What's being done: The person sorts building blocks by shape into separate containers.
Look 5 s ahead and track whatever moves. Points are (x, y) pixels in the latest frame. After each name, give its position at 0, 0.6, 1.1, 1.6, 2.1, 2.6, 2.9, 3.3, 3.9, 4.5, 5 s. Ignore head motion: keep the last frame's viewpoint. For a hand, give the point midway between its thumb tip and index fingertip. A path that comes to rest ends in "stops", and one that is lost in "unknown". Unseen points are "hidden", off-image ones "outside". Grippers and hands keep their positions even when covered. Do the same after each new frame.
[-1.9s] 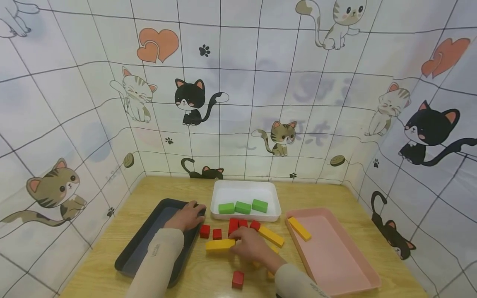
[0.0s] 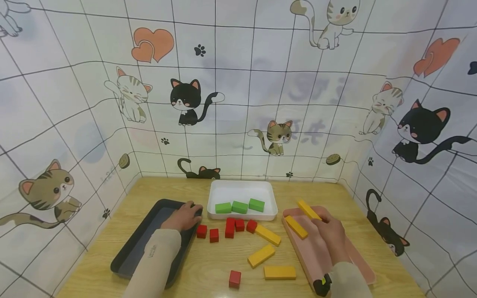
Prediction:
long yellow block: (310, 211) (305, 225) stops
long yellow block: (262, 256) (262, 256) (262, 256) (262, 256) (262, 256) (262, 256) (262, 256) (262, 256) (258, 254) (255, 252) (253, 244)
right hand: (316, 217) (313, 218) (306, 217) (300, 215) (292, 218) (278, 225) (269, 236) (266, 247) (264, 251) (263, 254) (261, 246)

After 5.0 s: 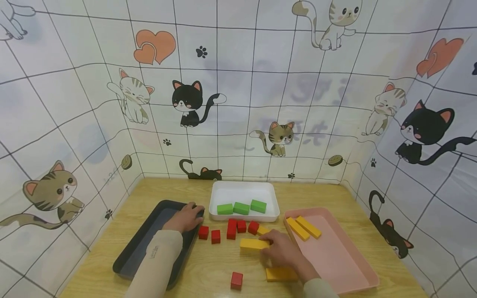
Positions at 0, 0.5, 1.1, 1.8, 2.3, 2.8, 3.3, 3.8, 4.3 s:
long yellow block: (255, 246) (259, 237) (272, 224) (292, 214) (314, 215) (324, 220) (321, 226) stops
right hand: (263, 247) (266, 239) (278, 227) (298, 217) (320, 218) (333, 221) (327, 221) (304, 218) (287, 219)

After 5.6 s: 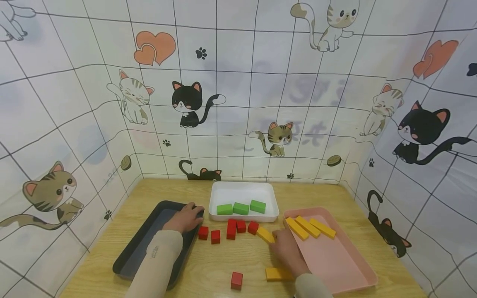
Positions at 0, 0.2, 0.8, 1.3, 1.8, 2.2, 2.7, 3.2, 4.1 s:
long yellow block: (268, 237) (268, 237) (268, 235) (271, 229) (281, 225) (302, 226) (310, 241) (307, 251) hidden
right hand: (276, 242) (276, 243) (276, 238) (277, 233) (288, 228) (309, 230) (318, 245) (310, 242) (289, 251)

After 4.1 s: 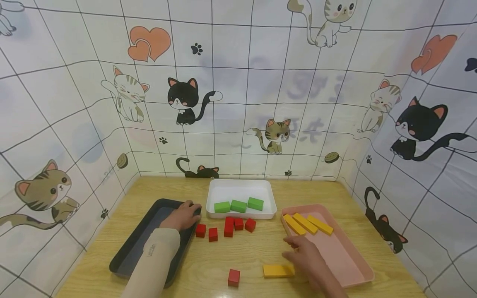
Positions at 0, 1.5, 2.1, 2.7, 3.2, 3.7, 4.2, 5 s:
long yellow block: (279, 271) (275, 258) (302, 237) (319, 240) (317, 246) (316, 245) (316, 245) hidden
right hand: (287, 248) (278, 260) (305, 240) (321, 239) (313, 231) (295, 219) (291, 213) (285, 215)

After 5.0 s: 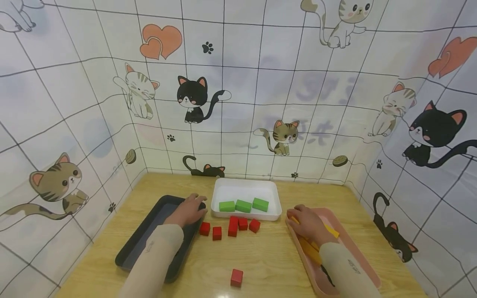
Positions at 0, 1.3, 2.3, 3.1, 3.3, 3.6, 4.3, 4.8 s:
red cube: (236, 277) (236, 277) (238, 277) (239, 263) (237, 254) (229, 238) (198, 202) (186, 198)
left hand: (209, 205) (239, 243) (239, 275) (242, 266) (240, 255) (232, 239) (201, 204) (188, 200)

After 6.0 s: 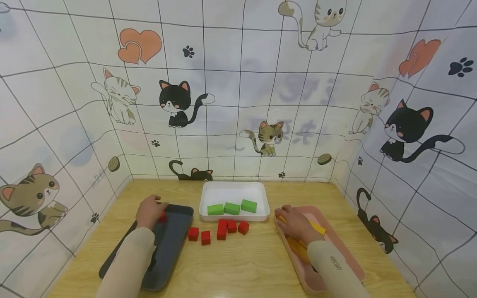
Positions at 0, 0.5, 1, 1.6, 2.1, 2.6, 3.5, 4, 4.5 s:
red cube: (243, 227) (243, 227) (243, 227) (243, 227) (243, 227) (243, 227) (244, 226) (245, 221) (237, 211)
left hand: (166, 202) (177, 196) (206, 194) (228, 205) (242, 219) (247, 226) (247, 227) (249, 223) (241, 213)

